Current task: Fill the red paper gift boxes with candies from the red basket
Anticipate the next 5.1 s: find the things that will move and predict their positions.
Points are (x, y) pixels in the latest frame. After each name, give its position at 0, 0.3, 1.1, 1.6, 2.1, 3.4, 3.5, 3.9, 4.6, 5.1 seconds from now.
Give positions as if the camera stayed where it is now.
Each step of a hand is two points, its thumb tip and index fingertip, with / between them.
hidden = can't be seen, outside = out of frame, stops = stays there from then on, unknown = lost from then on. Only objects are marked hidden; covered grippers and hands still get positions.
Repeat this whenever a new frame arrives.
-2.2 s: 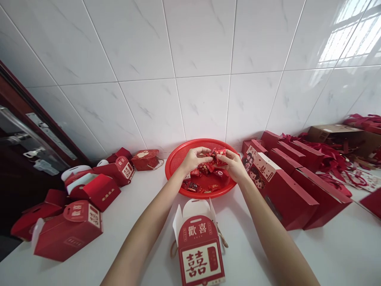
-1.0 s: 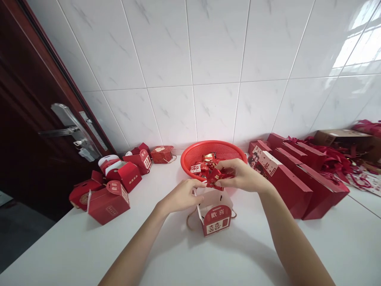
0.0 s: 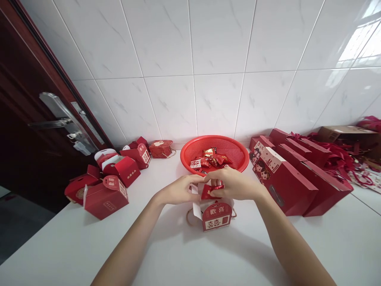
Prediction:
red gift box with rope handles: (214, 211) (214, 209) (207, 211) (211, 212) (211, 212) (204, 206) (204, 206) (202, 204) (203, 204) (213, 207)
handful of red wrapped candies: (211, 191) (210, 197) (207, 214) hidden hidden hidden hidden hidden hidden hidden
left hand: (204, 200)/(213, 187) (202, 201)/(211, 183) (192, 205)/(202, 189) (212, 202)/(212, 179) (211, 205)/(210, 187) (204, 201)/(205, 191) (204, 201)/(205, 192) (201, 200)/(203, 190) (208, 188)/(210, 179) (209, 189)/(217, 167)
right hand: (213, 190)/(209, 188) (222, 186)/(220, 185) (220, 216)/(226, 201) (214, 221)/(218, 212) (218, 221)/(222, 203) (219, 209)/(222, 201) (219, 209)/(222, 200) (220, 199)/(219, 193) (208, 183)/(213, 186) (209, 183)/(211, 189)

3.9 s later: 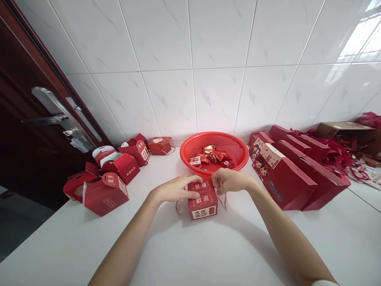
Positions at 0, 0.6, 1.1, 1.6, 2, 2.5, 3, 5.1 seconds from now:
red gift box with rope handles: (202, 200) (204, 200) (214, 202) (219, 200) (232, 185) (374, 153) (345, 159) (343, 159)
red gift box with slotted flaps: (105, 195) (105, 195) (105, 195) (105, 195) (105, 195) (105, 195) (105, 195) (149, 192)
left hand: (202, 196)/(203, 186) (208, 184)/(210, 175) (210, 185)/(218, 163) (210, 180)/(214, 163) (206, 169)/(206, 168) (208, 174)/(207, 172) (208, 176)/(208, 172) (141, 179)/(150, 170)
right hand: (220, 194)/(219, 189) (209, 179)/(213, 182) (210, 179)/(211, 185) (219, 165)/(225, 175) (232, 153)/(234, 162) outside (370, 129)/(372, 134) (228, 193)/(229, 198)

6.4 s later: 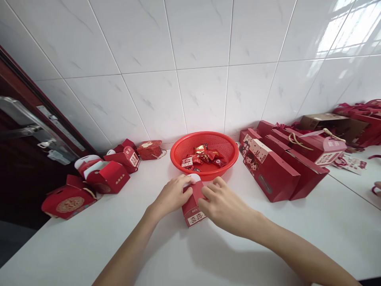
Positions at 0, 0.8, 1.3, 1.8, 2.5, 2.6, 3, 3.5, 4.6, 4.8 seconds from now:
red gift box with slotted flaps: (194, 203) (195, 201) (195, 201) (194, 205) (192, 206) (191, 207) (191, 218) (192, 220) (189, 206) (193, 202)
left hand: (189, 188)/(197, 188) (196, 186)/(200, 181) (198, 189)/(201, 182) (193, 189)/(197, 170) (191, 191)/(197, 169) (189, 191)/(198, 172) (194, 198)/(209, 179) (198, 201)/(209, 186) (172, 204)/(187, 192) (183, 199)/(193, 182)
right hand: (209, 198)/(210, 209) (198, 221)/(213, 223) (202, 211)/(210, 214) (199, 213)/(200, 181) (196, 216)/(192, 189) (196, 217)/(192, 190) (195, 223)/(193, 204) (201, 226)/(199, 206) (208, 209)/(213, 194) (212, 203)/(216, 190)

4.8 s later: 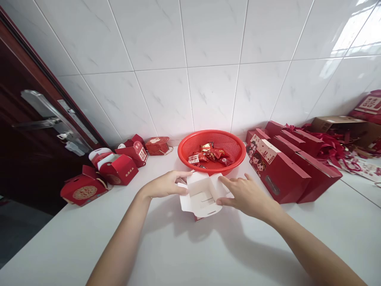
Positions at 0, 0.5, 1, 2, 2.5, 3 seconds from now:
handful of red and dark wrapped candies: hidden hidden hidden hidden (225, 147) (214, 147)
left hand: (190, 194)/(199, 178) (202, 163)/(203, 158) (209, 164)/(208, 163) (214, 166)/(220, 155) (222, 158)/(223, 152) unknown
right hand: (218, 200)/(222, 187) (225, 156)/(226, 160) (216, 157)/(218, 158) (224, 146)/(224, 141) (224, 148)/(223, 145) (221, 149)/(220, 147)

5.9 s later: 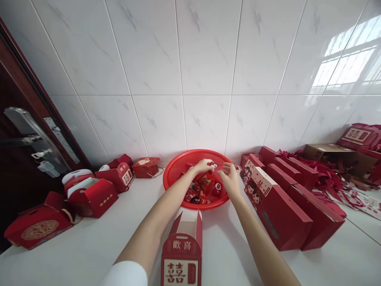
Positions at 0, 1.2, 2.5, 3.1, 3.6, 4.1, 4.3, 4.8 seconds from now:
red gift box with slotted flaps: (183, 250) (183, 250) (183, 250) (183, 250) (183, 250) (183, 250) (183, 250) outside
handful of red and dark wrapped candies: (217, 169) (220, 174) (219, 176) (218, 175) (216, 176) (210, 175) (213, 175) (221, 173)
right hand: (219, 170)/(222, 164) (219, 164)/(220, 168) (219, 165)/(219, 166) (218, 165)/(218, 165) (218, 165)/(218, 167) (209, 171)/(211, 174) (216, 166)/(217, 169) (222, 162)/(220, 163)

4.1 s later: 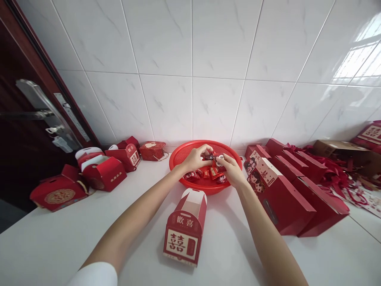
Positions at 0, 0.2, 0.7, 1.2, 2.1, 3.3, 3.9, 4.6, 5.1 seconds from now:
red gift box with slotted flaps: (185, 226) (185, 226) (176, 243) (201, 214) (203, 224) (201, 232) (197, 230) (204, 217) (205, 217)
handful of red and dark wrapped candies: (217, 160) (221, 159) (231, 156) (199, 188) (198, 213) (194, 235) (194, 235) hidden hidden
left hand: (214, 161)/(212, 154) (213, 164)/(210, 155) (176, 209)/(181, 210) (193, 201)/(193, 204) (196, 239)/(192, 213) (190, 247)/(200, 210) (195, 228)/(199, 202) (197, 219)/(201, 185) (207, 227)/(201, 216)
right hand: (216, 156)/(217, 159) (224, 151)/(223, 154) (231, 146)/(228, 148) (203, 176)/(206, 182) (203, 202)/(208, 204) (218, 224)/(208, 218) (213, 223)/(208, 207) (218, 216)/(213, 200) (210, 217)/(212, 192)

